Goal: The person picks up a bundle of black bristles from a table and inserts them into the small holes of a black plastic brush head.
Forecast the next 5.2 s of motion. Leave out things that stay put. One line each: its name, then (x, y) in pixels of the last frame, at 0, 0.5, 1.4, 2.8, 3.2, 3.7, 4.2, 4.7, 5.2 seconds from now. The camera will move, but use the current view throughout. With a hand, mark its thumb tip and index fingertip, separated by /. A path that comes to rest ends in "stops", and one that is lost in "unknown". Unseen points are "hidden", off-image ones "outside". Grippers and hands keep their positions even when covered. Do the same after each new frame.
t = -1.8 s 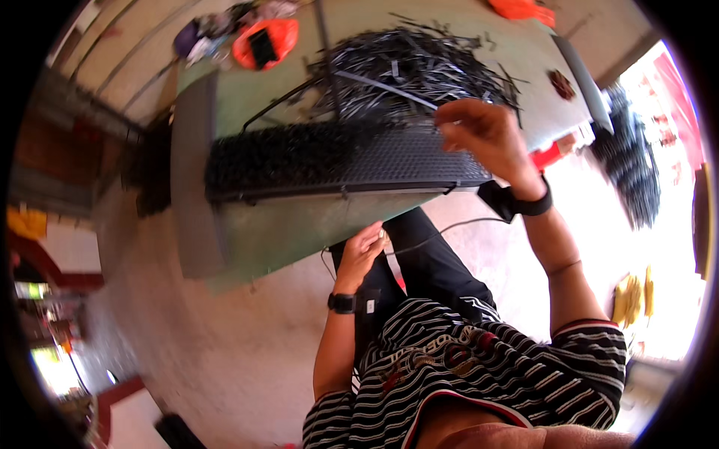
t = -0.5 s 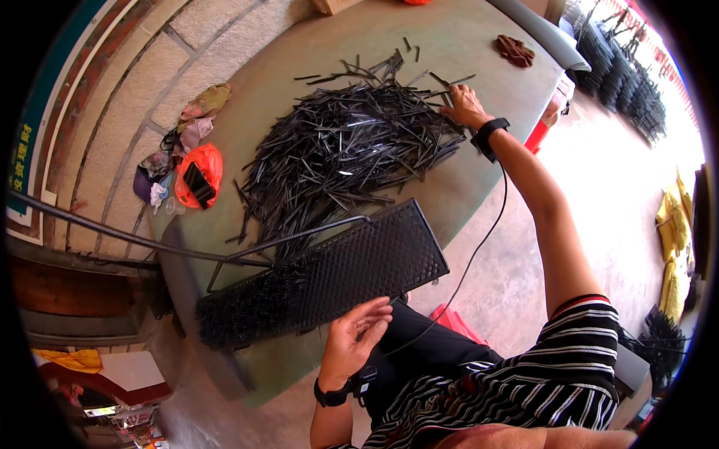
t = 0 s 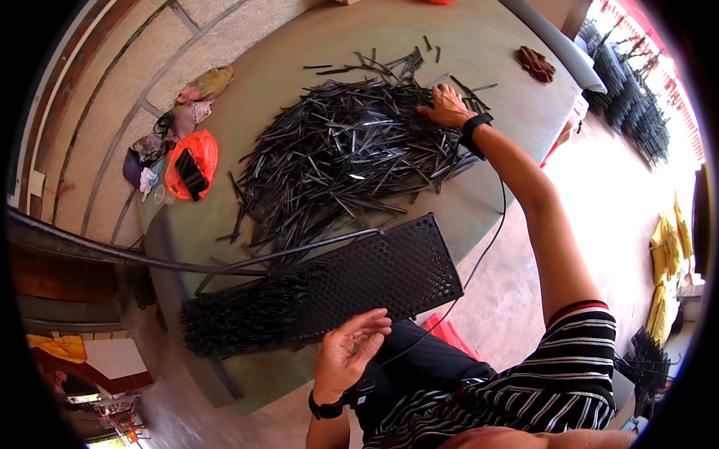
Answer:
bundle of black bristles: hidden hidden hidden hidden (413, 89) (342, 114) (282, 138) (275, 143) (316, 114)
left hand: (383, 335)/(382, 310) (356, 340)/(356, 318) (403, 363)/(406, 333) (386, 372)/(390, 340) (413, 226)/(408, 193) (360, 99)/(364, 111) (290, 115)/(295, 118) (272, 127)/(272, 131) (340, 92)/(314, 87)
right hand: (418, 110)/(435, 90) (423, 112)/(424, 96) (466, 168)/(438, 110) (457, 124)/(444, 115) (441, 100)/(439, 88) (363, 128)/(367, 112) (345, 120)/(319, 91) (369, 135)/(380, 122) (355, 88)/(331, 108)

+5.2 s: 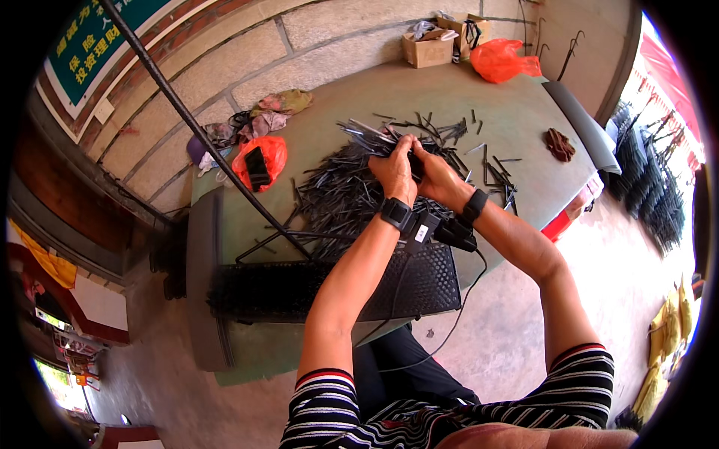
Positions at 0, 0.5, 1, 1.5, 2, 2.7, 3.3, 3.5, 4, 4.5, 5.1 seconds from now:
bundle of black bristles: (388, 148) (378, 148) (413, 188) (413, 197) (407, 203) (315, 289) (279, 338) (269, 344) (332, 361) (352, 346) (347, 336)
left hand: (409, 137)/(391, 129) (401, 141)/(395, 137) (422, 175)/(430, 180) (419, 180)/(424, 183) (402, 180)/(412, 181) (317, 274)/(315, 264) (284, 332)/(281, 333) (283, 339)/(281, 336) (352, 370)/(350, 361) (371, 357)/(370, 347) (364, 337)/(364, 329)
right hand: (419, 138)/(398, 147) (417, 142)/(398, 164) (414, 131)/(397, 137) (405, 148)/(398, 140) (404, 171)/(394, 166) (432, 350)/(415, 322) (334, 376)/(325, 365) (337, 375)/(330, 365) (331, 337)/(334, 330) (359, 301)/(363, 309) (389, 337)/(387, 334)

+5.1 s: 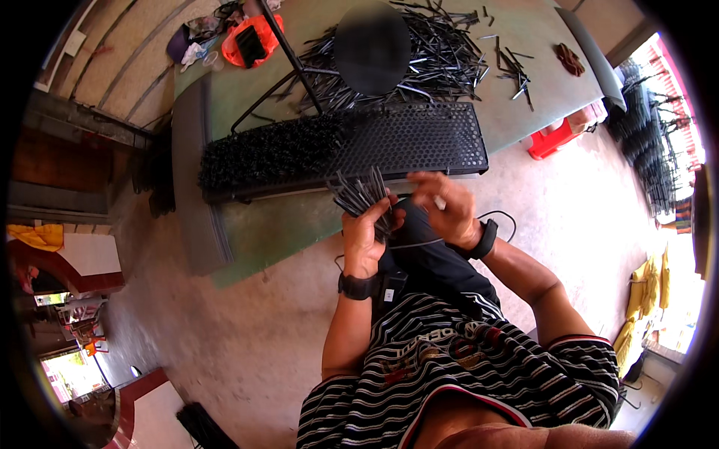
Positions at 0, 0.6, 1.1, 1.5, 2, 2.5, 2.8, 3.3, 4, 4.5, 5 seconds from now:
bundle of black bristles: (364, 199) (371, 206) (356, 197) (362, 197) (347, 192) (349, 198) (349, 194) (348, 193) (350, 199) (341, 200) (331, 231)
left hand: (385, 199)/(383, 191) (396, 214)/(395, 204) (375, 194)/(376, 187) (363, 192)/(379, 188) (359, 198)/(364, 193) (350, 177)/(356, 179) (351, 176)/(357, 174) (350, 176)/(356, 174) (359, 185)/(363, 183) (344, 193)/(354, 185) (346, 225)/(344, 212)
right hand: (418, 191)/(418, 186) (409, 182)/(406, 187) (420, 168)/(417, 169) (392, 243)/(394, 232) (386, 230)/(385, 219) (355, 184)/(357, 186) (358, 156)/(358, 160) (366, 162)/(370, 157) (360, 175)/(368, 178) (377, 236)/(385, 224) (474, 159)/(475, 153)

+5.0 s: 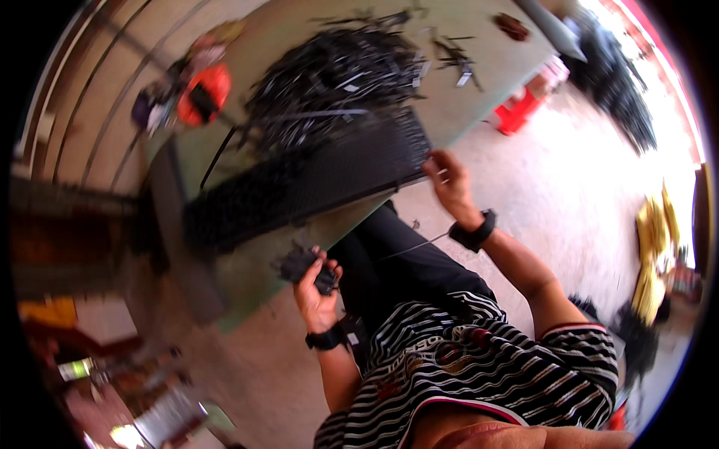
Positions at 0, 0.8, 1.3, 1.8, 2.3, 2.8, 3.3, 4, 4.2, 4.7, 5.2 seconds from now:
bundle of black bristles: (306, 268) (315, 239) (310, 235) (306, 238) (314, 233) (311, 236) (313, 232) (312, 234) (317, 231) (320, 232) (326, 228)
single black bristle: hidden (335, 222) (297, 151) hidden hidden hidden hidden hidden hidden hidden hidden
single black bristle: hidden hidden hidden hidden hidden hidden hidden (328, 216) (336, 207) (330, 139) hidden
left hand: (318, 260)/(314, 248) (336, 233)/(330, 226) (330, 233)/(324, 223) (326, 231)/(319, 224) (333, 229)/(325, 219) (330, 229)/(323, 222) (335, 228)/(326, 217) (330, 227)/(324, 220) (339, 224)/(332, 216) (341, 228)/(335, 220) (348, 223)/(343, 213)
right hand: (427, 164)/(427, 157) (328, 201)/(334, 204) (310, 147)/(305, 136) (309, 152)/(310, 149) (317, 143)/(315, 133) (314, 151)/(314, 146) (321, 141)/(316, 128) (320, 179)/(327, 174) (330, 180)/(332, 178) (339, 125)/(336, 118) (334, 191)/(345, 193)

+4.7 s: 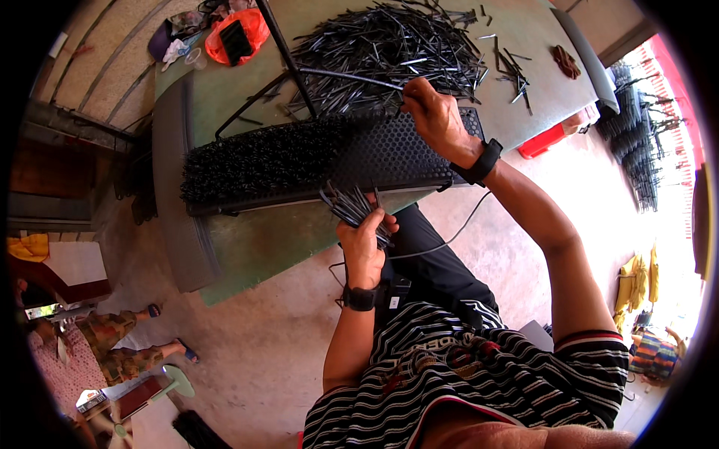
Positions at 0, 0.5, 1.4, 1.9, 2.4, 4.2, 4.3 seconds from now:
right hand: (409, 101)/(409, 93) (385, 167)/(394, 173) (399, 118)/(403, 116) (395, 144)/(392, 140) (395, 111)/(393, 103) (404, 142)/(401, 145) (405, 136)/(403, 138)

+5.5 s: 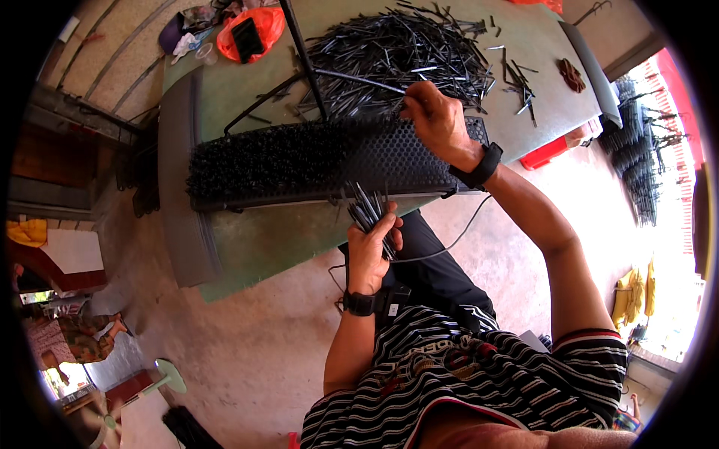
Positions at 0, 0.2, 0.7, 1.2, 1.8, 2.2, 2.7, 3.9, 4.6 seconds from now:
bundle of black bristles: (370, 216) (367, 216) (369, 220) (374, 217) (371, 217) (383, 219) (374, 214) (362, 214) (340, 224)
left hand: (392, 215)/(393, 207) (391, 215)/(391, 207) (392, 222)/(392, 213) (396, 224)/(395, 217) (391, 222)/(391, 216) (402, 224)/(401, 216) (393, 220)/(394, 214) (372, 210)/(377, 207) (359, 224)/(357, 214)
right hand: (410, 101)/(411, 98) (411, 104)/(411, 102) (387, 138)/(389, 136) (393, 121)/(392, 114) (372, 125)/(370, 119) (368, 192)/(367, 181) (376, 124)/(381, 114) (375, 185)/(376, 194) (378, 130)/(374, 124)

